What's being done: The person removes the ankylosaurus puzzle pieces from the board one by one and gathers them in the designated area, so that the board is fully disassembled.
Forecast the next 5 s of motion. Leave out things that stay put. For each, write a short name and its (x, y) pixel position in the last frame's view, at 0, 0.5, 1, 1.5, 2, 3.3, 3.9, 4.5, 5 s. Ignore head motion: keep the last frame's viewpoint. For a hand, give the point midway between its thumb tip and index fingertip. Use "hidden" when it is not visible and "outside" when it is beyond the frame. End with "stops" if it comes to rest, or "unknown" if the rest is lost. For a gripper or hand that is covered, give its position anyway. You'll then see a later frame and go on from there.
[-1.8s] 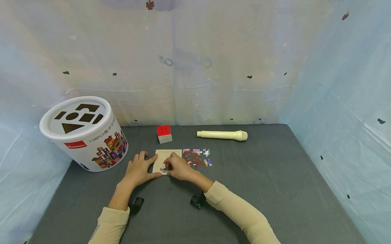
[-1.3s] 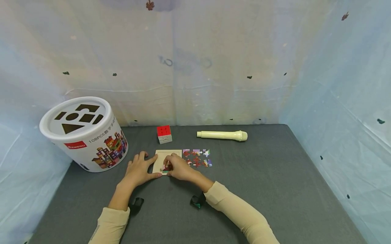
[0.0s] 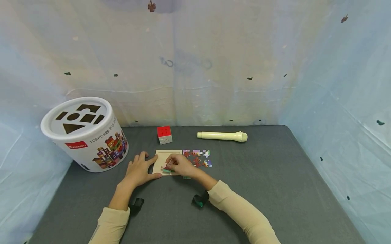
jigsaw edge piece: (167, 169) (170, 167) (179, 166) (192, 166) (197, 170) (198, 172) (197, 173) stops
right hand: (164, 166) (166, 161) (177, 163) (189, 164) (194, 168) (193, 174) stops

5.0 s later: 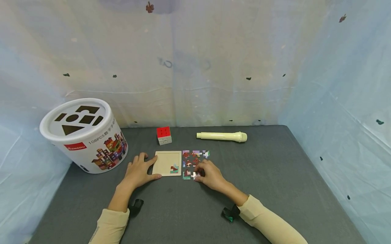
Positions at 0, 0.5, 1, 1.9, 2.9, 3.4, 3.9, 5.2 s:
jigsaw corner piece: (174, 169) (174, 169) (174, 169) (174, 169) (174, 169) (175, 169) (174, 169) (183, 169)
right hand: (192, 178) (191, 177) (191, 177) (173, 171) (170, 171) (170, 172) (170, 172) (179, 167)

